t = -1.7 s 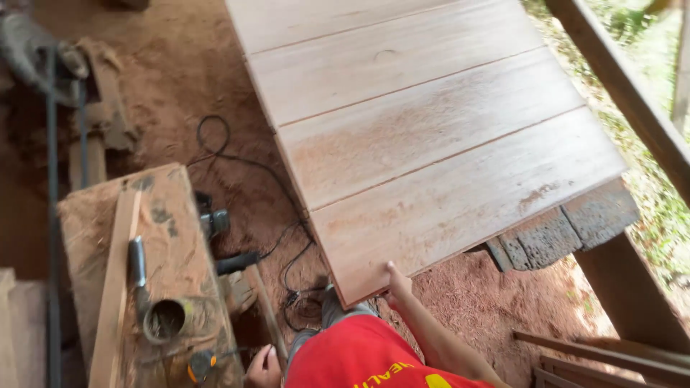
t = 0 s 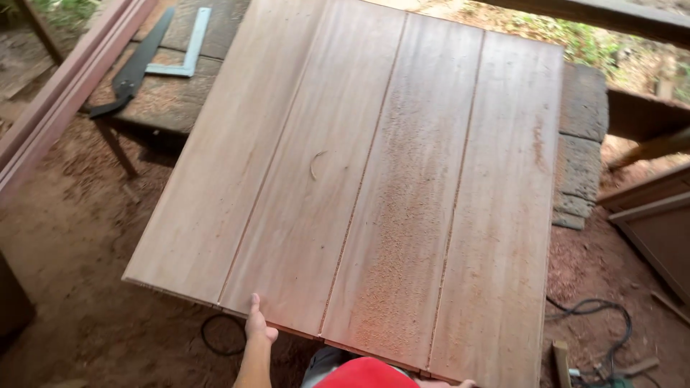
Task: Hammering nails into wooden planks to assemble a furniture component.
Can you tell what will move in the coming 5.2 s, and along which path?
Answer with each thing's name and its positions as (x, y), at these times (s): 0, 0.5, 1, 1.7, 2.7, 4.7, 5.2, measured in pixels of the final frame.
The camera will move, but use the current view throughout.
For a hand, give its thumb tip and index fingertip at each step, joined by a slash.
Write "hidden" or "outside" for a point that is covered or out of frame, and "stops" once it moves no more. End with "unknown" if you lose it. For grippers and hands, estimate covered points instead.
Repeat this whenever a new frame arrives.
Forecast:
large wooden plank panel: (367, 183) (372, 177) (358, 179) (355, 169) (364, 165) (363, 168) (364, 171)
left hand: (251, 289)/(260, 299) (219, 290)/(223, 303) (208, 272)/(226, 272) (195, 262)/(212, 265) (206, 270)/(218, 272) (204, 127)/(195, 145) (203, 127)/(195, 143)

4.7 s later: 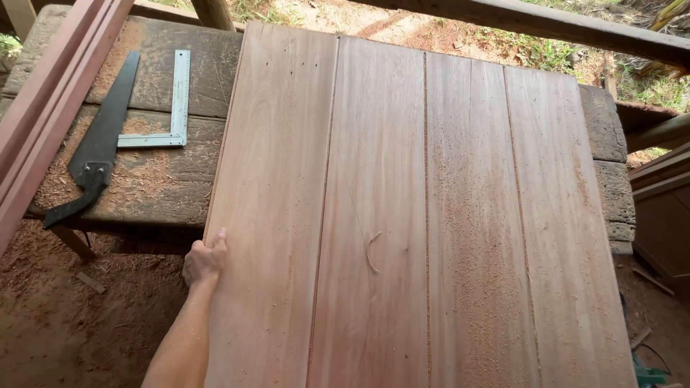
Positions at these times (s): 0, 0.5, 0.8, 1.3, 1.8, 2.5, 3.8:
large wooden plank panel: (423, 242) (422, 243) (424, 246) (409, 265) (405, 311) (353, 349) (366, 238)
left hand: (222, 230)/(211, 251) (221, 230)/(209, 247) (225, 232)/(206, 245) outside/(277, 376) outside outside outside

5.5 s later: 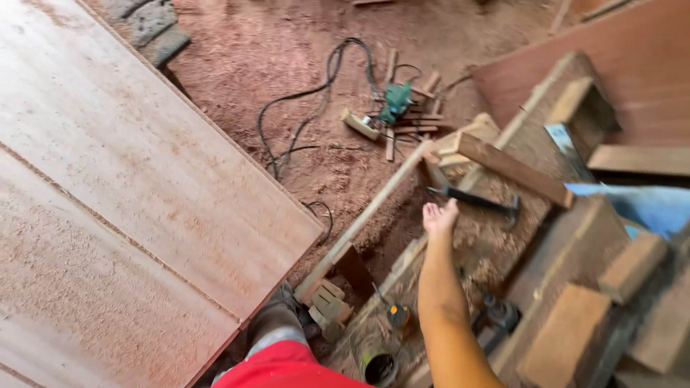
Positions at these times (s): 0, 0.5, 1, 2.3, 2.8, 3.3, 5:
black-handled claw hammer: (481, 202) (489, 200) hidden outside outside outside outside
right hand: (457, 191)/(439, 197) (496, 187)/(489, 193) unknown

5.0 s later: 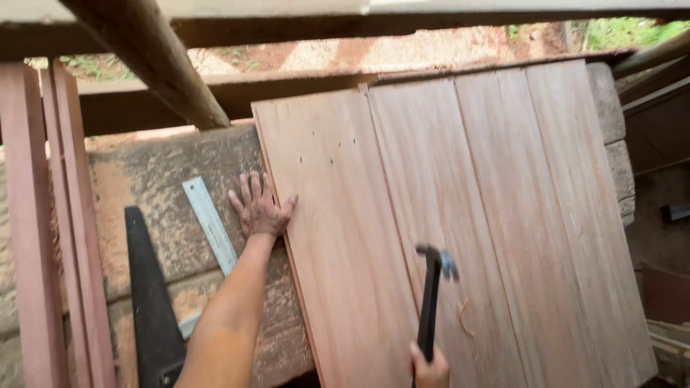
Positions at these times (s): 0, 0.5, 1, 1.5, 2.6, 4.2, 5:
black-handled claw hammer: (430, 307) (382, 111) (381, 129) (381, 121) (362, 123) outside outside
left hand: (294, 194)/(263, 172) (300, 203)/(263, 177) (302, 202)/(266, 177) (302, 202)/(266, 176) (303, 202)/(269, 177) (318, 296)/(308, 259) outside
right hand: (413, 363)/(414, 365) (380, 129)/(388, 128) (378, 146)/(387, 141) (376, 140)/(383, 139) (363, 145)/(375, 132) outside outside

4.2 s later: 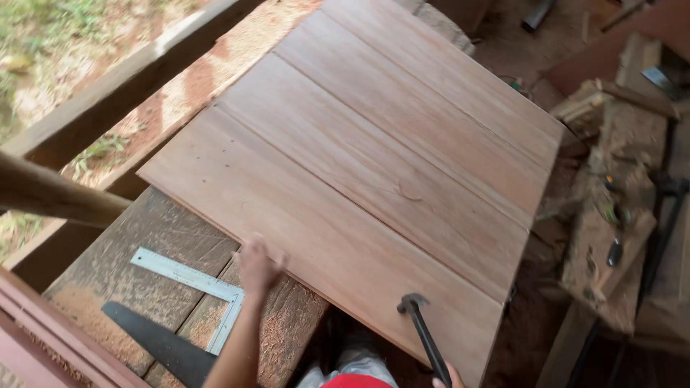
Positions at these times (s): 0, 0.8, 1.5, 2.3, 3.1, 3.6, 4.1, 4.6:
black-handled claw hammer: (428, 345) outside hidden hidden (608, 366) (589, 294) (605, 236) (606, 205)
left hand: (285, 255)/(259, 239) (372, 348)/(354, 343) (439, 348)/(425, 357) (433, 353)/(426, 362) (499, 316)/(479, 309) (488, 228)/(460, 230) (490, 198)/(457, 199) (485, 195)/(459, 196)
right hand: (434, 372)/(439, 354) outside outside unknown

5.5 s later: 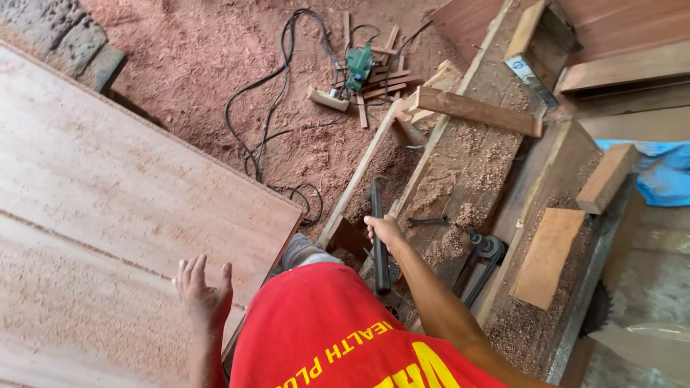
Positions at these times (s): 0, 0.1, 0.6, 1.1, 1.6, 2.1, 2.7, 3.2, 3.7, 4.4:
black-handled claw hammer: (379, 235) (375, 229) (280, 171) (340, 135) (309, 146) (311, 137) (308, 126) (306, 123) hidden hidden
short thin wooden strip: (362, 111) (362, 111) (362, 111) (362, 111) (362, 111) (358, 105) (357, 100) (379, 96) (383, 88) (383, 88)
left hand: (229, 264)/(204, 253) (245, 247)/(226, 233) (243, 138)/(251, 150) (313, 114)/(319, 120) (292, 116)/(294, 123) (288, 99)/(290, 106) (283, 90)/(286, 97) (286, 91)/(288, 96) (288, 100)/(288, 105) (286, 112)/(285, 116)
right hand: (363, 216)/(369, 222) (359, 218)/(366, 221) (349, 133)/(342, 143) (359, 84)/(356, 85) (362, 94)/(361, 93) (356, 104)/(360, 105) (354, 100)/(357, 102) (366, 99)/(375, 99) (371, 91)/(381, 93) (372, 90)/(372, 93)

